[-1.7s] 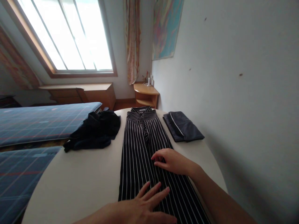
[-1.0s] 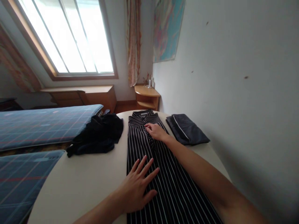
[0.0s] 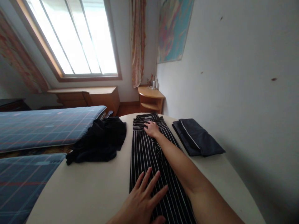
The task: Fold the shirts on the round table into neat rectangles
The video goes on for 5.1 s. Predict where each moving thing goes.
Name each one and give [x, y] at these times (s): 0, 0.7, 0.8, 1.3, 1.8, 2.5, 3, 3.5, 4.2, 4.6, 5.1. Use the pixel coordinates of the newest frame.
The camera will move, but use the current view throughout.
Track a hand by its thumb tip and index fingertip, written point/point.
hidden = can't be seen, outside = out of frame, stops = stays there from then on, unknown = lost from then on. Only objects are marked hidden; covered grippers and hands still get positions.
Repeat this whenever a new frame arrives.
black shirt with white pinstripes: [150, 157] [155, 163] [154, 164] [155, 165] [154, 165] [158, 186] [158, 186] [158, 186] [157, 168] [161, 194] [164, 211]
left hand: [160, 221]/[169, 187] [161, 220]/[169, 187] [161, 219]/[170, 188] [152, 208]/[162, 178] [150, 191]/[155, 169] outside outside outside [133, 175]/[140, 172] [130, 206]/[137, 199] [124, 197]/[130, 191]
right hand: [144, 127]/[144, 124] [156, 146]/[160, 144] [156, 144]/[159, 144] [148, 151]/[150, 140] [149, 142]/[154, 132] outside outside unknown

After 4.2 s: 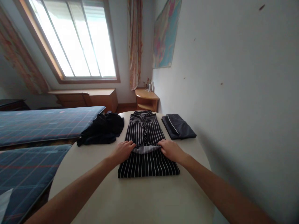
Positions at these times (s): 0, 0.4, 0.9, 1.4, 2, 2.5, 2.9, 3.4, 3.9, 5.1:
black shirt with white pinstripes: [147, 144] [148, 159] [148, 162] [148, 158] [148, 167] [147, 162] [147, 156] [147, 153] [148, 154] [145, 151]
left hand: [129, 148]/[134, 148] [127, 166]/[132, 163] [123, 155]/[128, 153] [131, 147]/[132, 147] [124, 154]/[125, 156] [127, 136]/[129, 133] [130, 127]/[130, 126] [132, 124]/[130, 127] [129, 126]/[128, 126] [150, 156]/[154, 143]
right hand: [162, 147]/[159, 147] [165, 161]/[163, 161] [167, 156]/[166, 154] [161, 144]/[159, 143] [170, 155]/[162, 152] [165, 133]/[158, 131] [161, 126]/[156, 125] [158, 126]/[156, 125] [157, 122]/[157, 123] [148, 129]/[151, 125]

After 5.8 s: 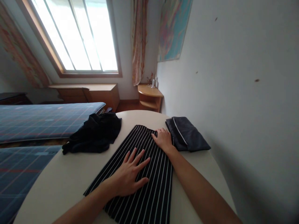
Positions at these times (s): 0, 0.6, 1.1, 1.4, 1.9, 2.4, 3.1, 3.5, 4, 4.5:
black shirt with white pinstripes: [143, 167] [143, 166] [141, 164] [137, 170] [135, 180] [144, 164] [146, 162] [146, 165] [146, 165] [145, 156]
left hand: [148, 180]/[150, 159] [145, 169]/[147, 154] [127, 143]/[128, 137] [113, 129]/[120, 132] [121, 139]/[122, 140] [121, 137]/[124, 133] [117, 172]/[120, 149] [111, 175]/[120, 149] [128, 188]/[140, 170] [122, 161]/[132, 154]
right hand: [152, 134]/[156, 132] [153, 130]/[154, 129] [150, 126]/[151, 125] [140, 136]/[141, 134] [128, 192]/[127, 197] [150, 160]/[148, 161] [141, 161]/[136, 155] [136, 178]/[132, 169] [140, 188]/[135, 178] [157, 187]/[150, 158]

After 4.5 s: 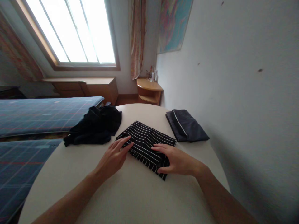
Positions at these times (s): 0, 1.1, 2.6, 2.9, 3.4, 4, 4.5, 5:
black shirt with white pinstripes: [147, 146] [147, 146] [146, 174] [149, 177] [149, 174] [148, 173] [150, 171] [155, 166]
left hand: [125, 151]/[134, 144] [132, 167]/[141, 164] [135, 164]/[136, 147] [139, 174]/[142, 153] [139, 169]/[141, 150] [137, 165]/[139, 148] [138, 165]/[140, 149] [139, 162]/[141, 146]
right hand: [159, 173]/[151, 148] [150, 166]/[146, 150] [141, 173]/[137, 154] [149, 156]/[146, 143] [155, 147]/[157, 139] [157, 150]/[162, 154] [157, 148]/[158, 148] [160, 143]/[161, 131]

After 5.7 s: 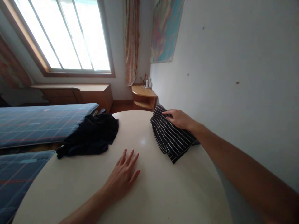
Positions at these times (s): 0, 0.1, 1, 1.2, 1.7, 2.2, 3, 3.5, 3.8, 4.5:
black shirt with white pinstripes: [172, 133] [174, 129] [181, 129] stops
plain black collared shirt: [95, 130] [95, 130] [95, 130] [95, 130] [95, 130] [95, 130] [113, 143] [113, 144] [129, 164] [127, 162]
left hand: [138, 170]/[139, 154] [138, 170]/[139, 154] [138, 170]/[139, 155] [138, 170]/[139, 156] [133, 166]/[136, 154] [101, 139]/[96, 131] [141, 162]/[149, 158] [138, 156]/[142, 155] [148, 170]/[154, 171] [127, 154]/[128, 151]
right hand: [166, 117]/[160, 114] [168, 114]/[161, 110] [183, 117]/[183, 117] [174, 119]/[177, 118] [172, 122]/[170, 118] [153, 151]/[151, 143] [155, 144]/[155, 134] [156, 144]/[150, 141] [167, 137]/[156, 140] [156, 156]/[154, 152]

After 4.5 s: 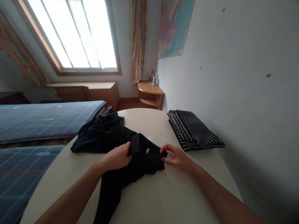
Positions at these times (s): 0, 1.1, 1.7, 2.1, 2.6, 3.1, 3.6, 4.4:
plain black collared shirt: [131, 163] [143, 176] [137, 161] [137, 158] [138, 149] [136, 144] [136, 144] [138, 136]
left hand: [131, 155]/[133, 151] [135, 167]/[141, 164] [139, 166]/[150, 152] [128, 140]/[133, 142] [128, 150]/[129, 142] [112, 127]/[113, 124] [122, 145]/[116, 128] [116, 129]/[109, 121]
right hand: [162, 158]/[160, 154] [173, 148]/[165, 142] [164, 166]/[161, 153] [171, 148]/[167, 147] [166, 154]/[162, 146] [178, 139]/[174, 138] [164, 154]/[159, 142] [184, 134]/[183, 133]

